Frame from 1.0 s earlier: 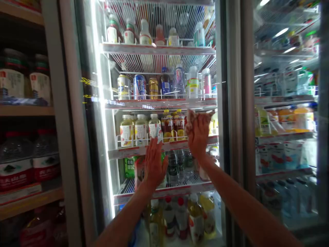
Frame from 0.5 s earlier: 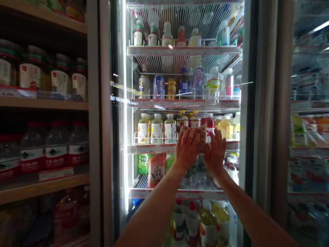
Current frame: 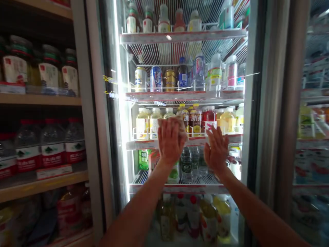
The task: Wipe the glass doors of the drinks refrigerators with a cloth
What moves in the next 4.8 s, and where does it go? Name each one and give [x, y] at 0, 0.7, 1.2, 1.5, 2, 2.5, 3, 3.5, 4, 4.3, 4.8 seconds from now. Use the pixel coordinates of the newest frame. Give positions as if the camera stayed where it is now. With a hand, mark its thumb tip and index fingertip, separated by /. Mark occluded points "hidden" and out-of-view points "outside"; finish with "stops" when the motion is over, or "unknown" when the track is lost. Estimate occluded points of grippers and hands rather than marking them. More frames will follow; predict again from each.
beige cleaning cloth: [173, 128] [147, 139] [159, 143] [166, 146] [132, 142] [173, 138] [234, 176] [209, 153] [185, 174] [158, 162] [160, 193]
left hand: [178, 136]/[173, 123] [157, 146]/[156, 134] unknown
right hand: [206, 142]/[208, 129] [206, 144]/[206, 130] [206, 146]/[206, 132] [207, 147]/[207, 134] [211, 150]/[212, 137] [230, 162]/[234, 148] [254, 173]/[257, 158] [234, 175]/[234, 160] [205, 184]/[198, 171] [202, 191]/[193, 177] [192, 192]/[182, 180]

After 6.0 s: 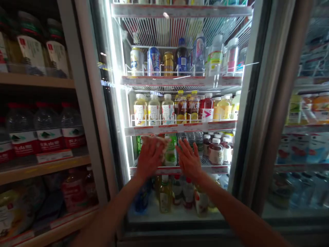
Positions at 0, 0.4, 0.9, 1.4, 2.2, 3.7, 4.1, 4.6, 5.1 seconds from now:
beige cleaning cloth: [155, 144] [164, 154] [132, 130] [158, 137] [172, 136] [193, 155] [194, 162] [212, 146] [225, 136]
left hand: [157, 154]/[159, 144] [155, 154]/[162, 145] [147, 143]/[146, 132] [156, 144]/[160, 132] [173, 147]/[168, 132] [162, 158]/[158, 147] stops
right hand: [181, 157]/[174, 146] [187, 157]/[181, 145] [193, 154]/[190, 141] [193, 152]/[189, 138] [174, 146]/[170, 134] [191, 167]/[185, 158] [194, 172]/[188, 162] [204, 159]/[204, 148] [216, 145]/[220, 133]

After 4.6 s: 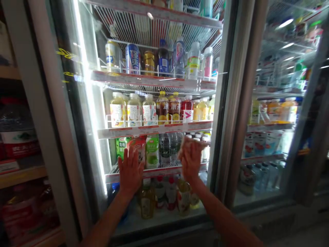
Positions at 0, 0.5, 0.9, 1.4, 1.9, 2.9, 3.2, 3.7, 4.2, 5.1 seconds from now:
beige cleaning cloth: [191, 146] [202, 136] [216, 121] [216, 108] [219, 95] [187, 72] [115, 90] [90, 98] [154, 97] [186, 121]
left hand: [143, 162]/[137, 150] [142, 162]/[137, 151] [132, 140]/[120, 126] [128, 128]/[119, 113] [122, 115]/[110, 100] [103, 107]/[91, 93] [90, 109]/[78, 94] [74, 111]/[58, 95] [128, 109]/[121, 93] [162, 124]/[159, 108]
right hand: [184, 159]/[184, 149] [194, 145]/[197, 133] [204, 130]/[210, 118] [206, 116]/[211, 104] [206, 103]/[211, 90] [170, 85]/[172, 67] [117, 101]/[108, 87] [93, 108]/[82, 99] [158, 107]/[152, 95] [188, 127]/[182, 118]

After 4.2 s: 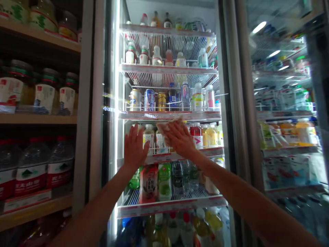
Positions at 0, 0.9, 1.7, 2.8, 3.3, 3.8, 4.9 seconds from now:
beige cleaning cloth: [170, 129] [199, 149] [230, 152] [182, 201] [160, 213] [138, 209] [166, 157]
left hand: [149, 141]/[144, 128] [177, 153]/[174, 138] [180, 182]/[179, 166] [159, 209]/[160, 192] [139, 210]/[137, 194] [118, 213]/[116, 194] [137, 180]/[133, 164]
right hand: [173, 137]/[168, 128] [202, 155]/[195, 146] [223, 164]/[221, 152] [184, 209]/[174, 198] [165, 220]/[153, 212] [141, 217]/[128, 208] [165, 177]/[158, 164]

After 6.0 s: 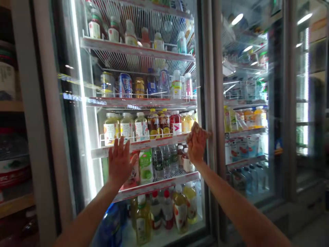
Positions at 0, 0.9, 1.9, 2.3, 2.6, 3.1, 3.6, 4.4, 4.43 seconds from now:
beige cleaning cloth: [197, 133] [195, 111] [182, 91] [195, 83] [170, 85] [156, 88] [86, 64] [141, 86] [135, 86]
left hand: [136, 154]/[129, 139] [128, 137]/[121, 122] [128, 111]/[123, 98] [125, 100]/[118, 88] [129, 99]/[124, 88] [163, 91]/[161, 82] [107, 68]/[93, 60] [140, 95]/[141, 83] [135, 95]/[136, 82]
right hand: [189, 142]/[190, 131] [185, 119]/[186, 108] [175, 99]/[175, 90] [184, 88]/[186, 81] [168, 93]/[165, 84] [167, 102]/[163, 93] [182, 98]/[183, 89] stops

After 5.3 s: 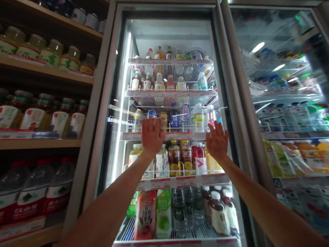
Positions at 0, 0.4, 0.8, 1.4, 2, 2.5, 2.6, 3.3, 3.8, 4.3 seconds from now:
beige cleaning cloth: [154, 126] [126, 126] [121, 132] [118, 148] [166, 179] [165, 217] [143, 209] [179, 198] [205, 182] [232, 191]
left hand: [160, 131]/[157, 120] [139, 131]/[131, 122] [136, 137]/[130, 127] [129, 153]/[121, 141] [166, 188]/[168, 174] [161, 227]/[168, 213] [144, 218]/[148, 204] [178, 211]/[183, 196] [201, 185]/[209, 175] [231, 196]/[240, 189]
right hand: [207, 133]/[208, 124] [207, 134]/[208, 125] [203, 142]/[202, 131] [192, 152]/[191, 141] [181, 173]/[178, 159] [182, 197]/[176, 181] [189, 199]/[183, 183] [214, 200]/[211, 183] [231, 196]/[229, 179] [248, 179]/[249, 164]

